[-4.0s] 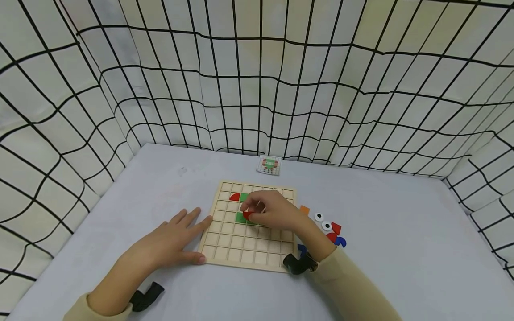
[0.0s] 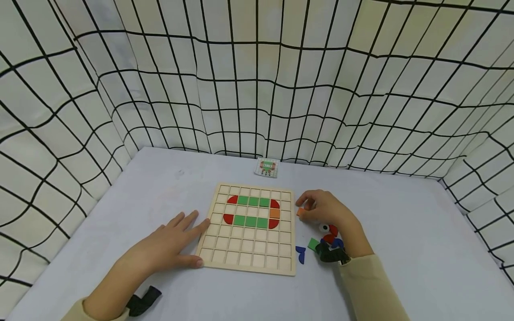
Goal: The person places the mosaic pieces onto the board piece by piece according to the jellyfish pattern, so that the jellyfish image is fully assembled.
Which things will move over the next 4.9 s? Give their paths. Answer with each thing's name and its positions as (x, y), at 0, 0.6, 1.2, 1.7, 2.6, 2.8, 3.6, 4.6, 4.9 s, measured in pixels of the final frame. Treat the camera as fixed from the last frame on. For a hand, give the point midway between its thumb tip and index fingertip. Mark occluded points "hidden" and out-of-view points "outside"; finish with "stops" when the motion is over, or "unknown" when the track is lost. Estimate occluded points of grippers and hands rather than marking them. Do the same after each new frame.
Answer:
orange square tile: (300, 212) (298, 212) (293, 209) (284, 206) (234, 207) stops
right hand: (288, 210) (287, 211) (280, 206) (271, 203) (223, 205) (220, 206) (239, 194) (301, 199) (305, 211)

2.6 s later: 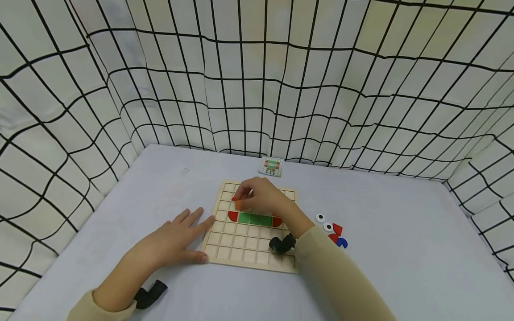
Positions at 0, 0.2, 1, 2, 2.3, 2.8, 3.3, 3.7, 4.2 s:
round white eye tile: hidden hidden hidden (321, 218) (321, 218) (319, 217) (306, 207) (296, 205) (293, 204)
right hand: (228, 203) (225, 203) (244, 192) (305, 198) (309, 210) (308, 217) (294, 206) (285, 203) (282, 201)

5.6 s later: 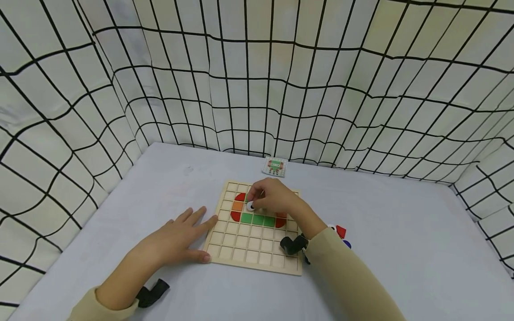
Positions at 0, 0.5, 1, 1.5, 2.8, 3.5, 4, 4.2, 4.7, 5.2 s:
round white eye tile: (333, 227) (333, 227) (333, 227) (333, 227) (333, 227) (329, 226) (325, 226) (322, 220) (315, 213) (311, 209)
right hand: (241, 203) (238, 205) (241, 205) (255, 198) (322, 218) (318, 226) (315, 224) (311, 219) (302, 209) (298, 207)

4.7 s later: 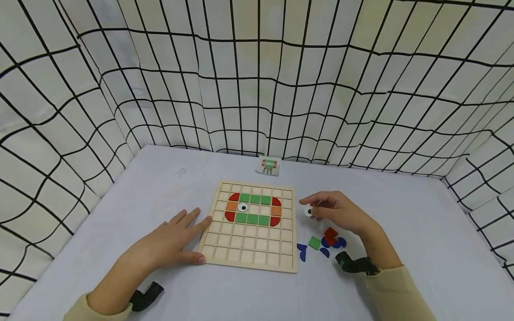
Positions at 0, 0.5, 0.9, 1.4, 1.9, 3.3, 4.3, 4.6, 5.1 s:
round white eye tile: (308, 210) (304, 207) (305, 208) (300, 206) (276, 205) (263, 209) stops
right hand: (295, 207) (292, 205) (293, 202) (290, 202) (266, 205) (256, 210) (316, 220) (318, 227) (311, 232)

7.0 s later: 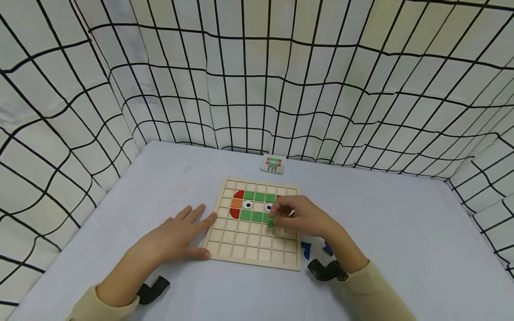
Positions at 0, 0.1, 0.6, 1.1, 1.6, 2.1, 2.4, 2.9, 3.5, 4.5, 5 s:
green square tile: (271, 222) (266, 222) (257, 227) stops
red mosaic tile: (335, 231) (335, 231) (335, 231) (335, 231) (335, 231) hidden hidden hidden (329, 228) (320, 228) (319, 221)
red quarter-circle tile: (333, 239) (333, 239) (333, 239) (333, 239) (333, 239) (333, 239) (333, 239) (333, 239) hidden (321, 236) (320, 236)
blue semicircle tile: (329, 241) (329, 241) (329, 241) (329, 241) (329, 241) (329, 241) (329, 241) (329, 241) (322, 239) (311, 228) (311, 228)
right hand: (264, 220) (259, 219) (249, 224) (249, 224) (249, 230) (261, 220) (284, 219) (305, 225) (312, 234) (312, 227) (307, 219)

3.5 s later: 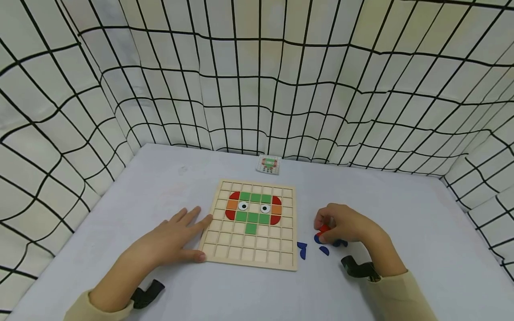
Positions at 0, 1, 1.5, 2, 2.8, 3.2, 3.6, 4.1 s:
red mosaic tile: (324, 228) (315, 228) (314, 221) (309, 218) (273, 219) (266, 231) (263, 230) (261, 229)
blue semicircle tile: (317, 239) (306, 228) (306, 228) (306, 228) hidden hidden hidden hidden
right hand: (308, 234) (307, 227) (302, 219) (293, 212) (263, 217) (253, 223) stops

